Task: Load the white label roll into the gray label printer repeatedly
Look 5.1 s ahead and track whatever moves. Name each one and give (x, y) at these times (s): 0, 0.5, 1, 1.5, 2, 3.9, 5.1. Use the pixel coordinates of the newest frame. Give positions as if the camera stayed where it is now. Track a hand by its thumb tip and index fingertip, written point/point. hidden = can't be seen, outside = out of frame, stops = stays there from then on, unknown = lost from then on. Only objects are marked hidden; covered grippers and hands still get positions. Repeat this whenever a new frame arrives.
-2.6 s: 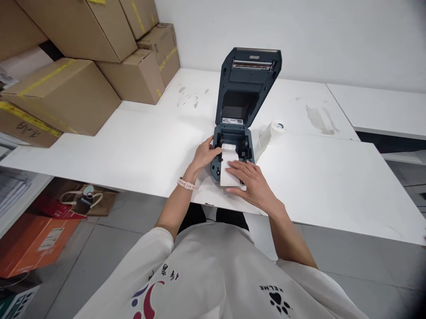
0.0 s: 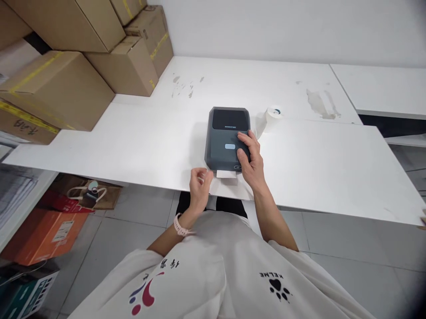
gray label printer: (228, 139) (228, 138) (231, 134) (229, 114) (230, 112) (230, 108) (229, 113)
large wide white label roll: (273, 117) (273, 117) (273, 117) (273, 117) hidden (244, 111) (224, 133)
left hand: (212, 167)/(209, 168) (223, 174)/(220, 185) (195, 145)/(199, 148) (217, 139)/(210, 121) (217, 139)/(210, 120) (212, 140)/(205, 116) (213, 137)/(206, 120)
right hand: (241, 149)/(237, 134) (239, 151)/(230, 146) (254, 147)/(257, 114) outside (237, 83)/(229, 84) (244, 126)/(238, 112) (213, 173)/(217, 157)

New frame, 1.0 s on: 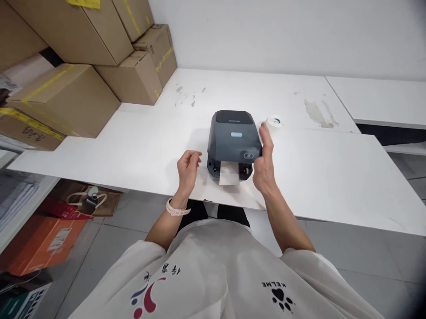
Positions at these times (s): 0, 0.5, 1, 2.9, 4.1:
gray label printer: (234, 144) (231, 125) (232, 122) (231, 119) (230, 124)
large wide white label roll: (274, 124) (274, 124) hidden (246, 123) (227, 143)
left hand: (198, 154)/(202, 157) (219, 148)/(212, 131) (219, 148)/(212, 130) (214, 149)/(207, 126) (215, 146)/(208, 130)
right hand: (256, 158)/(258, 126) (281, 23)/(274, 10) (239, 97)/(231, 98) (246, 137)/(239, 123) (216, 181)/(219, 166)

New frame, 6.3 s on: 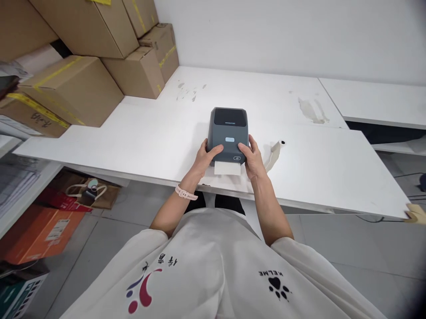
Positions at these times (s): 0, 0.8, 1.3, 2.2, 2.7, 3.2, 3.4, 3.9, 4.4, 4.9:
gray label printer: (228, 136) (227, 137) (227, 136) (229, 135) (229, 113) stops
large wide white label roll: hidden hidden hidden hidden (226, 130) (226, 130) (225, 133) (278, 104) (272, 122) (266, 117)
left hand: (223, 146)/(217, 138) (229, 167)/(221, 176) (225, 168)/(219, 177) (207, 151)/(206, 137) (212, 134)/(210, 119) (212, 137)/(211, 130) stops
right hand: (238, 144)/(247, 135) (238, 143)/(248, 133) (230, 138)/(245, 116) (253, 148)/(251, 137) (254, 79)/(268, 54) (223, 120)/(222, 109) (224, 141)/(217, 126) (270, 116)/(274, 96) (276, 133)/(278, 122) (266, 126)/(261, 124)

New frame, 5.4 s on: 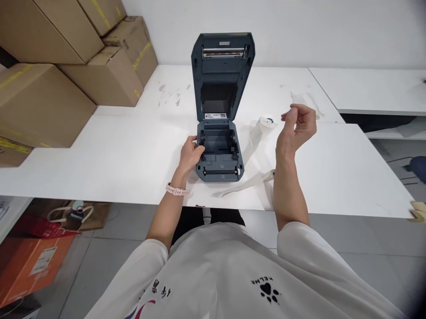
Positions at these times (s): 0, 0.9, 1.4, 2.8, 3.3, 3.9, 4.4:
small narrow white label roll: (272, 175) (235, 140) (214, 146) (216, 147) stops
left hand: (203, 149)/(202, 139) (203, 149)/(201, 139) (206, 148)/(201, 139) (208, 148)/(202, 136) (209, 147)/(201, 136) (209, 145)/(201, 136) (219, 173)/(196, 152)
right hand: (298, 106)/(290, 106) (232, 149)/(224, 133) (214, 152)/(210, 148) (214, 185)/(214, 167) (215, 185)/(212, 163) (216, 188)/(216, 172) (284, 41)/(270, 39)

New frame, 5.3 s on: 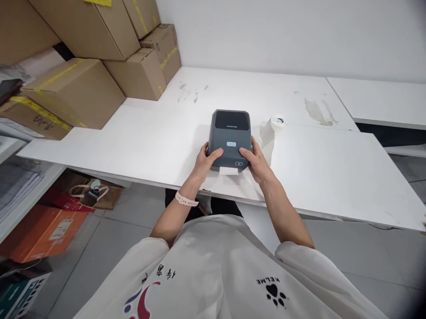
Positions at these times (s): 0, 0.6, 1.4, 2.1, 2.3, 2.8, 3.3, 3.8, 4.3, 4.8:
gray label printer: (230, 139) (231, 141) (230, 139) (231, 112) (232, 113) (230, 112) stops
small narrow white label roll: (228, 139) (228, 139) (228, 139) (228, 139) (228, 139) (226, 136) (281, 139) (277, 141) stops
large wide white label roll: (277, 126) (277, 126) (277, 126) (277, 126) (277, 126) (277, 126) (277, 126) (277, 126) (254, 129) (229, 131)
right hand: (239, 147)/(248, 130) (239, 148)/(250, 134) (244, 143)/(253, 128) (253, 84)/(259, 66) (237, 109)/(232, 107) (232, 142)/(223, 137) (277, 149)/(280, 142) (280, 135)/(282, 119) unknown

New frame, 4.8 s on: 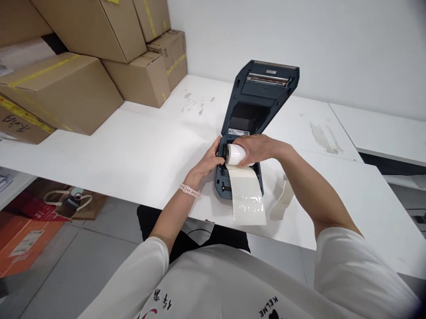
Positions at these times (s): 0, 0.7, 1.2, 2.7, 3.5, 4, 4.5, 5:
gray label printer: (242, 133) (242, 134) (243, 133) (246, 138) (243, 164) stops
left hand: (223, 163)/(221, 134) (223, 163)/(222, 133) (224, 162)/(222, 134) (235, 192)/(211, 166) (229, 176)/(213, 162) (221, 196)/(217, 200) (232, 207)/(220, 222) (233, 193)/(217, 167)
right hand: (238, 166)/(236, 153) (229, 197)/(228, 175) (224, 198)/(225, 175) unknown

